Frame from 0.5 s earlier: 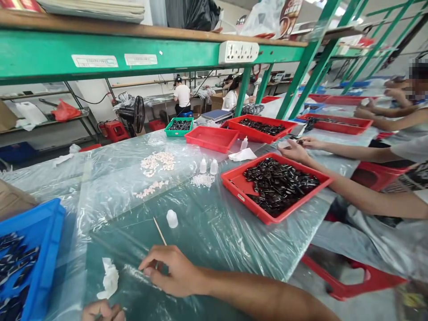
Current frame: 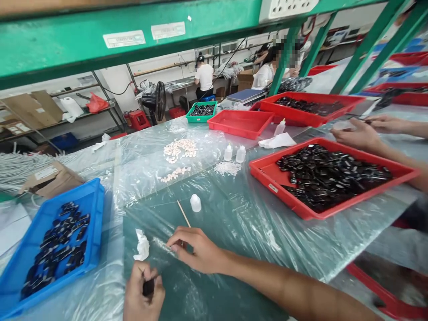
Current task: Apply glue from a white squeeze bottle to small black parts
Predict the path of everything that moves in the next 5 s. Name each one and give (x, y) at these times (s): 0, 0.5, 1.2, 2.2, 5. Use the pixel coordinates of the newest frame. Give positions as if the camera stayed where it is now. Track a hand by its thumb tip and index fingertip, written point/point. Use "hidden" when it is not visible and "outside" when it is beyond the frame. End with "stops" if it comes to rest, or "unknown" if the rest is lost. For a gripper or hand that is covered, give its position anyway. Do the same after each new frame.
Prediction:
small black plastic part: hidden (157, 292) (149, 287) (41, 266) hidden
right hand: (175, 246)/(168, 246) (172, 263)/(167, 267) (172, 268)/(167, 270) (174, 277)/(164, 277) (280, 172)/(280, 172)

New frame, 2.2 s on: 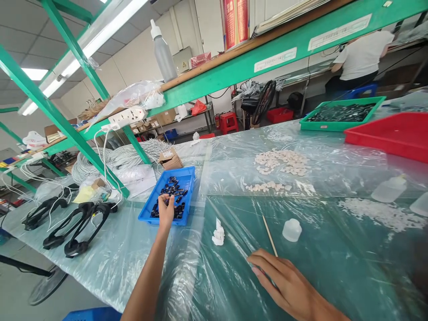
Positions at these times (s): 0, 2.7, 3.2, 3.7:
left hand: (172, 196)/(171, 194) (212, 219)/(210, 214) unknown
right hand: (255, 271)/(245, 263) outside unknown

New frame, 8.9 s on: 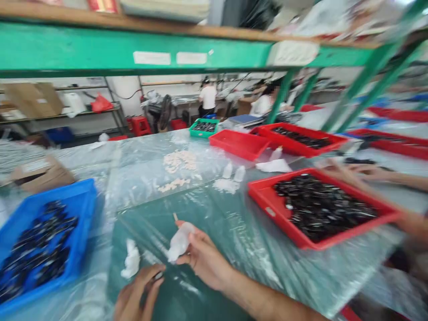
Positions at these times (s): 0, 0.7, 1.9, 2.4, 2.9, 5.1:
white squeeze glue bottle: (180, 242) (175, 252) hidden (163, 296) (178, 280) hidden
small black plastic part: (158, 276) (154, 278) (157, 283) (159, 285) hidden (155, 291)
left hand: (160, 285)/(162, 270) (157, 285)/(156, 274) (155, 285)/(158, 275) (153, 286)/(159, 280) unknown
right hand: (189, 239)/(179, 224) (180, 254)/(178, 227) unknown

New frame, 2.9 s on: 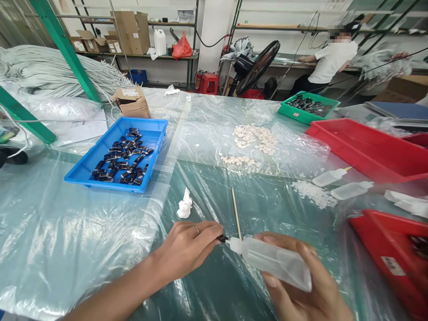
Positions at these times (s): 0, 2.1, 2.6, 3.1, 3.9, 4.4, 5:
white squeeze glue bottle: (271, 259) hidden (263, 275) (265, 265) (265, 193) (255, 195) (255, 200)
small black plastic part: hidden (216, 242) (218, 245) (221, 247) (213, 233) (216, 232) (216, 230)

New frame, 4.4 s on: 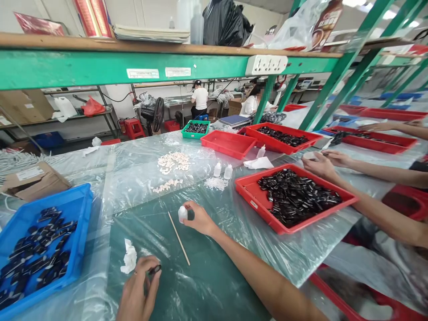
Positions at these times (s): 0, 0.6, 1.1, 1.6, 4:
small black plastic part: (154, 269) (154, 268) (158, 275) (160, 276) (154, 289)
left hand: (158, 274)/(158, 266) (158, 273)/(158, 267) (161, 279)/(161, 272) (163, 281)/(163, 276) (162, 292)/(158, 290)
right hand: (188, 205)/(186, 208) (182, 174)/(180, 175) (181, 184)/(181, 183) (165, 273)/(158, 273) (184, 239)/(182, 234)

